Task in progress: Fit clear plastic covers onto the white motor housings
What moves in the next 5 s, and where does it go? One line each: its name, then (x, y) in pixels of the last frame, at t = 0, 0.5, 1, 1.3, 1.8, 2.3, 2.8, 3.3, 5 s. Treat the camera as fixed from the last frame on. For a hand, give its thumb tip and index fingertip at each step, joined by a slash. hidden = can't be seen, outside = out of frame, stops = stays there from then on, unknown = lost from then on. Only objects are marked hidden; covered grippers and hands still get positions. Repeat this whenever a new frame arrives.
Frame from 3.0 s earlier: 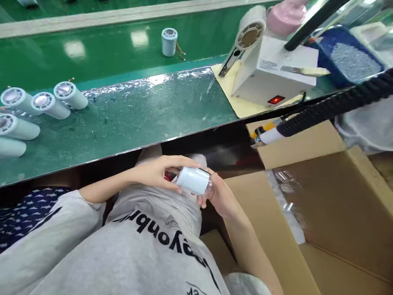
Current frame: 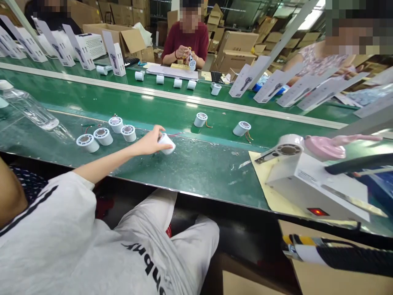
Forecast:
white motor housing: (166, 144) (199, 227) (207, 237) (208, 235) (210, 245) (210, 247) (209, 249) (211, 248) (236, 124)
clear plastic cover: hidden (216, 237) (219, 245) (218, 248) (223, 258) (223, 261) (223, 266) (225, 264) (235, 129)
left hand: (173, 148)/(166, 136) (206, 232)/(207, 228) (201, 253)/(221, 232) (204, 250)/(220, 227) (201, 261)/(231, 239) (200, 260)/(229, 242) (198, 263)/(227, 245) (204, 264)/(225, 243) (198, 121)/(196, 111)

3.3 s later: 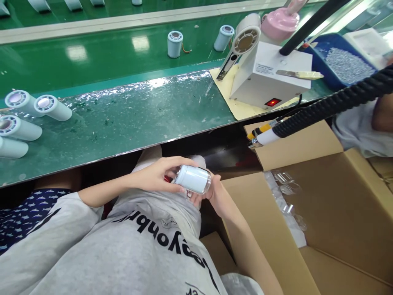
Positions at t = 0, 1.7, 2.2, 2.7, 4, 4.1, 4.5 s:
white motor housing: (193, 179) (162, 17) (153, 44) stops
white motor housing: (53, 107) hidden (52, 113) (135, 131) (187, 171) (187, 170) (186, 168)
clear plastic cover: (207, 183) (165, 27) (154, 53) stops
clear plastic cover: hidden hidden hidden (221, 174) (199, 173) stops
left hand: (187, 194)/(201, 168) (134, 55)/(125, 41) (71, 103)/(51, 106) (140, 115)/(151, 133) (187, 186)/(201, 163) (186, 184)/(200, 161) (184, 180)/(196, 157)

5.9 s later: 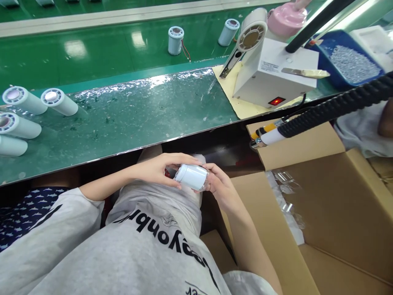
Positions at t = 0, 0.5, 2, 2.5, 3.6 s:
white motor housing: (192, 176) (204, 163) (212, 182) (211, 185) (236, 152)
clear plastic cover: (206, 179) (213, 172) (228, 189) (225, 193) (235, 161)
left hand: (183, 190)/(204, 166) (201, 172)/(213, 147) (206, 196)/(225, 173) (203, 202)/(222, 173) (247, 156)/(247, 144)
right hand: (206, 172)/(200, 170) (219, 159)/(208, 163) (242, 179)/(212, 183) (215, 196)/(227, 190) (225, 161)/(238, 161)

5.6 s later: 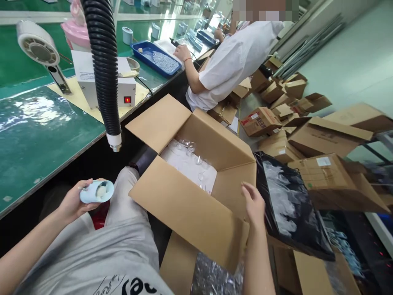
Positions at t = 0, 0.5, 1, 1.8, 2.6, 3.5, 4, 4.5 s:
white motor housing: (96, 192) (89, 199) (80, 206) (78, 217) (80, 227) (83, 231) (84, 231) (82, 226)
clear plastic cover: hidden hidden hidden (82, 213) (84, 227) (84, 232) (87, 233) (84, 230)

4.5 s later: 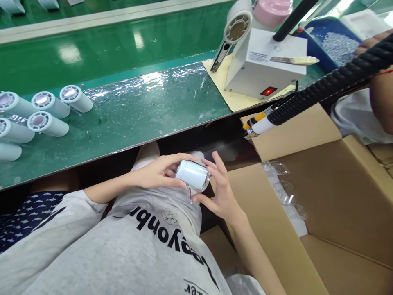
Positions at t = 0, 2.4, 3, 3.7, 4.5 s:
white motor housing: (192, 174) (120, 49) stops
white motor housing: (76, 98) (135, 127) (177, 153) (183, 158) (185, 162)
clear plastic cover: (205, 179) (124, 59) stops
clear plastic cover: hidden (205, 164) (193, 160) (200, 166) (201, 169)
left hand: (189, 189)/(201, 162) (153, 116)/(162, 133) (189, 175)/(190, 153) (184, 182)/(198, 150) (183, 184)/(201, 157)
right hand: (195, 194)/(198, 170) (200, 168)/(196, 150) (194, 160)/(194, 169) (194, 179)/(197, 160) (202, 167)/(198, 160)

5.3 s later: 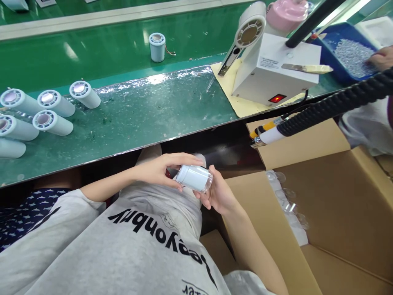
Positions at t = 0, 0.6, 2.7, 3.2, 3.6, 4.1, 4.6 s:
white motor housing: (193, 178) (195, 172) (135, 42) stops
white motor housing: (85, 93) (85, 93) (134, 118) (183, 165) (187, 172) (188, 169) (190, 171)
clear plastic cover: (208, 182) (207, 176) (137, 53) stops
left hand: (185, 193)/(205, 168) (189, 186)/(204, 158) (144, 109)/(154, 125) (191, 171)/(191, 160) (186, 186)/(199, 164) (186, 184)/(199, 155) (184, 189)/(204, 160)
right hand: (207, 160)/(188, 180) (199, 186)/(201, 171) unknown

